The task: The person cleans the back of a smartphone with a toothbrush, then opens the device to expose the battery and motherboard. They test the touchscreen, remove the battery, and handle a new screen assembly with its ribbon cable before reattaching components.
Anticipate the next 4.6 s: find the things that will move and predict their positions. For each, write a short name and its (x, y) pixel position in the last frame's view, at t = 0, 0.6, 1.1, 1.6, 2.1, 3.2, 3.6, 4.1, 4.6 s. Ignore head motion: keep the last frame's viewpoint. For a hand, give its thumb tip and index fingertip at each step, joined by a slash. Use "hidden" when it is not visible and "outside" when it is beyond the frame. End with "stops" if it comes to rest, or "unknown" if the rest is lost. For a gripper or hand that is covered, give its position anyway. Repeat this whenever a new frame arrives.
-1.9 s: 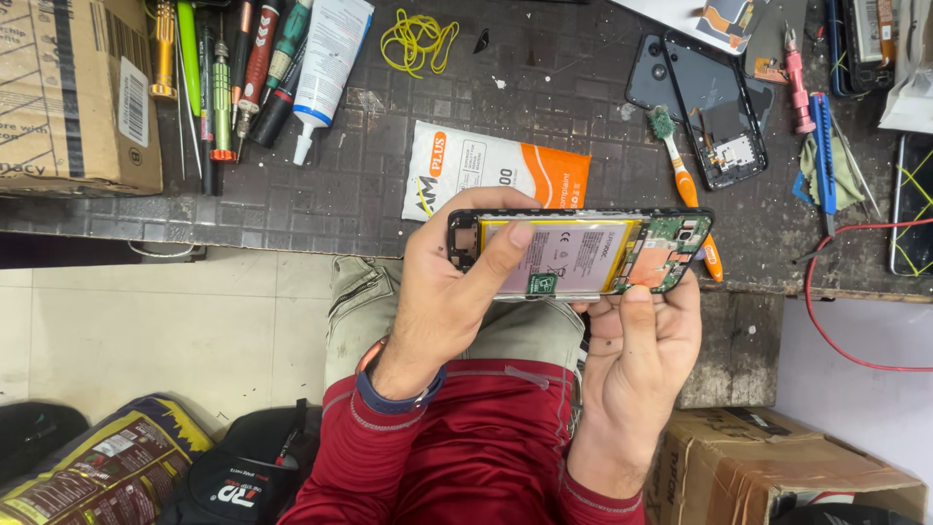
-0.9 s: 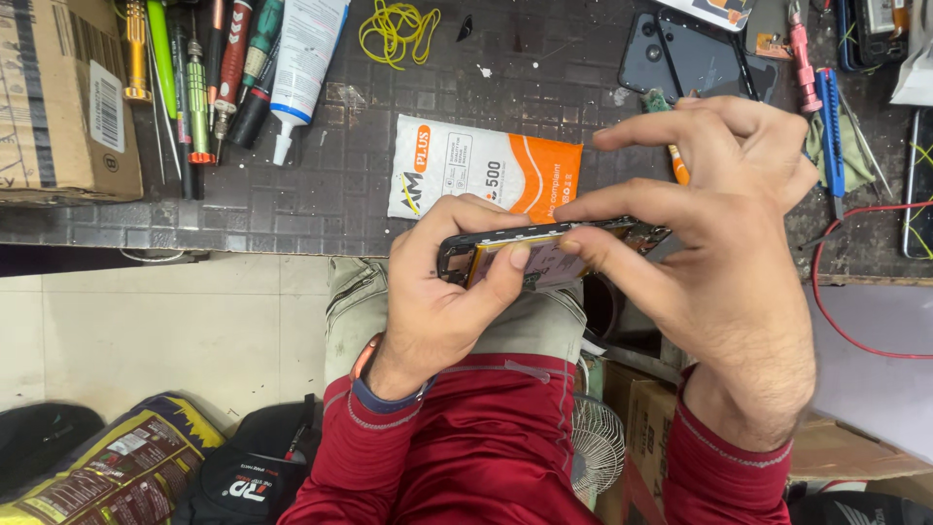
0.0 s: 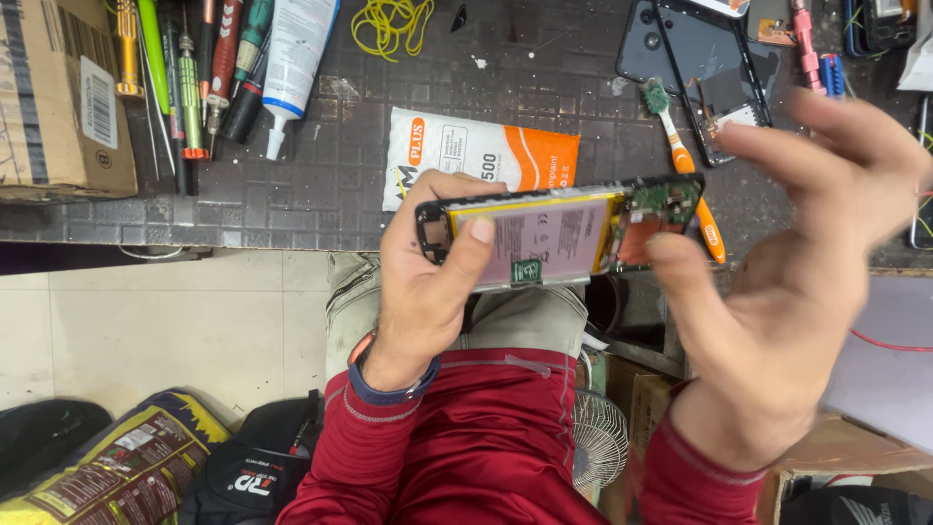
smartphone with open back: (558, 235) (407, 190) (442, 133) (505, 185) (533, 188) (505, 175) (485, 188) (421, 203) (348, 137)
left hand: (486, 222)/(491, 201) (329, 218)/(340, 160) (369, 170)/(373, 115) (445, 216)/(446, 169) (491, 219)/(485, 188) (523, 210)/(507, 167) (505, 218)/(492, 179) (437, 221)/(431, 188) (372, 148)/(376, 100)
right hand: (659, 250)/(739, 180) (437, 227)/(433, 194) (482, 188)/(471, 173) (538, 211)/(527, 206) (603, 202)/(565, 183) (523, 218)/(531, 199) (505, 242)/(516, 207) (443, 255)/(450, 219) (424, 233)/(422, 169)

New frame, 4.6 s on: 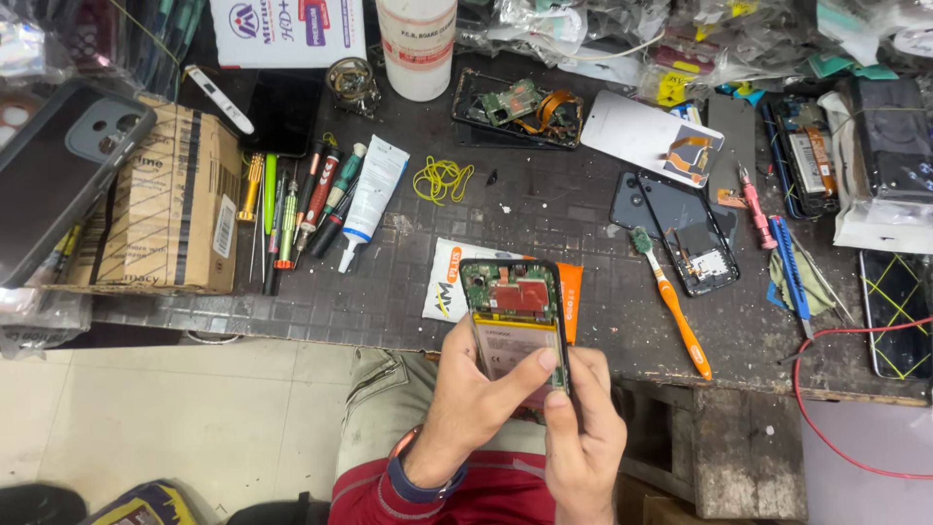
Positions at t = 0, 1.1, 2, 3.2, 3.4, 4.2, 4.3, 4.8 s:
smartphone with open back: (516, 335) (520, 310) (475, 243) (411, 240) (403, 244) (403, 230) (405, 234) (421, 248)
left hand: (545, 354)/(537, 320) (512, 303)/(541, 255) (411, 210)/(486, 195) (349, 193)/(443, 209) (338, 197)/(433, 215) (351, 186)/(443, 207) (354, 191)/(447, 211) (373, 206)/(461, 227)
right hand: (554, 393)/(551, 352) (538, 365)/(578, 318) (510, 320)/(509, 280) (434, 318)/(439, 290) (419, 315)/(429, 291) (426, 325)/(447, 300) (424, 329)/(433, 305) (427, 338)/(429, 322)

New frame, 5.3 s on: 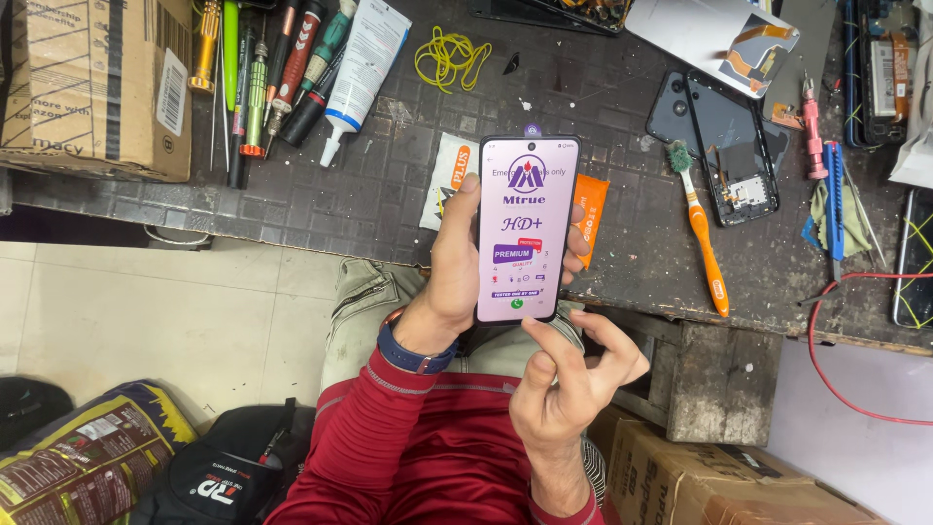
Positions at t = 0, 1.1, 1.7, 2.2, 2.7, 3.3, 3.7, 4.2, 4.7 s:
smartphone with open back: (523, 230) (560, 228) (575, 224) (584, 225) (594, 235) (604, 245) (605, 246) (603, 258) (609, 261)
left hand: (465, 173)/(572, 203) (497, 167)/(607, 186) (509, 159)/(628, 195) (522, 160)/(642, 196) (526, 170)/(651, 207) (534, 175)/(667, 217) (536, 175)/(667, 215) (535, 188)/(665, 227) (541, 190)/(667, 231)
right hand: (540, 346)/(532, 320) (557, 325)/(593, 271) (529, 330)/(551, 285) (533, 343)/(564, 294) (598, 369)/(594, 348) (637, 393)/(624, 373) (657, 380)/(644, 348) (610, 405)/(606, 378) (660, 411)/(643, 380)

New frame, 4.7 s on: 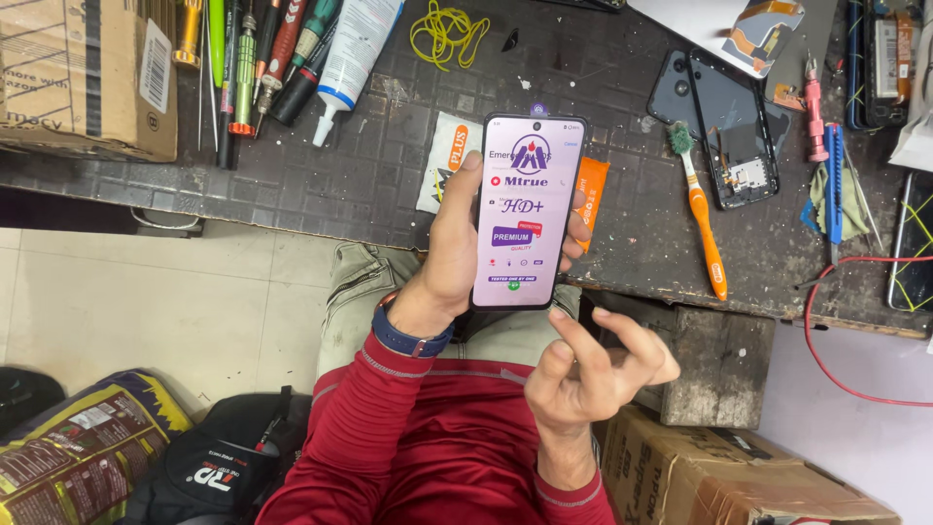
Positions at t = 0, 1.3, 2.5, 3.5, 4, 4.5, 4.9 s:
smartphone with open back: (526, 213) (536, 218) (541, 224) (545, 228) (548, 230) (551, 230) (556, 228)
left hand: (468, 152)/(574, 188) (489, 168)/(573, 175) (498, 171)/(587, 199) (503, 178)/(588, 209) (506, 180)/(589, 211) (512, 183)/(591, 209) (515, 183)/(597, 215)
right hand: (564, 335)/(555, 314) (559, 237)/(599, 165) (536, 287)/(611, 224) (521, 311)/(543, 280) (530, 298)/(548, 266) (560, 307)/(579, 268) (558, 326)/(559, 300)

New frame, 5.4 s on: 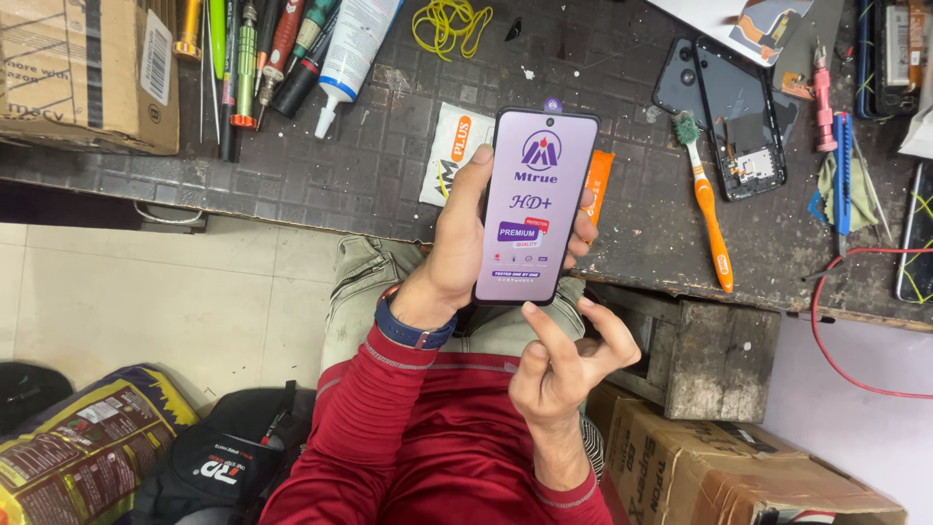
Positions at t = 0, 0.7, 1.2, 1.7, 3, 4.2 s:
smartphone with open back: (531, 207) (540, 200) (560, 199) (585, 200) (608, 191) (612, 182)
left hand: (480, 145)/(582, 188) (494, 141)/(592, 179) (515, 141)/(606, 176) (544, 139)/(632, 175) (569, 139)/(647, 160) (570, 126)/(652, 159)
right hand: (536, 338)/(529, 309) (538, 305)/(544, 272) (557, 300)/(562, 272) (588, 294)/(606, 263) (569, 254)/(595, 214) (566, 256)/(592, 216)

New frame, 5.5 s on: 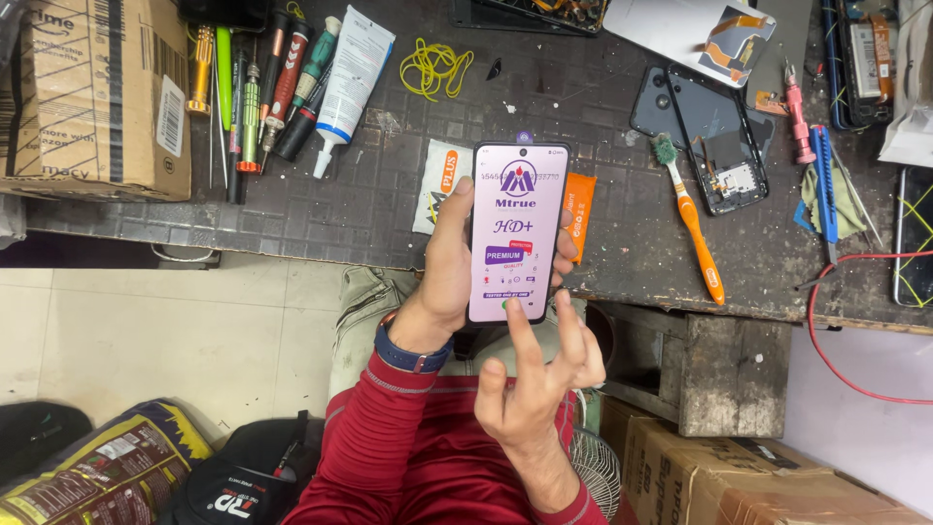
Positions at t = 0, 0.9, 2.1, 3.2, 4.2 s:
smartphone with open back: (515, 233) (514, 237) (510, 253) stops
left hand: (463, 178)/(561, 209) (459, 180)/(560, 211) (455, 197)/(558, 223) (454, 203)/(558, 221) (465, 193)/(571, 228)
right hand: (492, 354)/(511, 301) (511, 341)/(539, 288) (494, 351)/(528, 293) (497, 360)/(519, 288) (570, 332)/(577, 317)

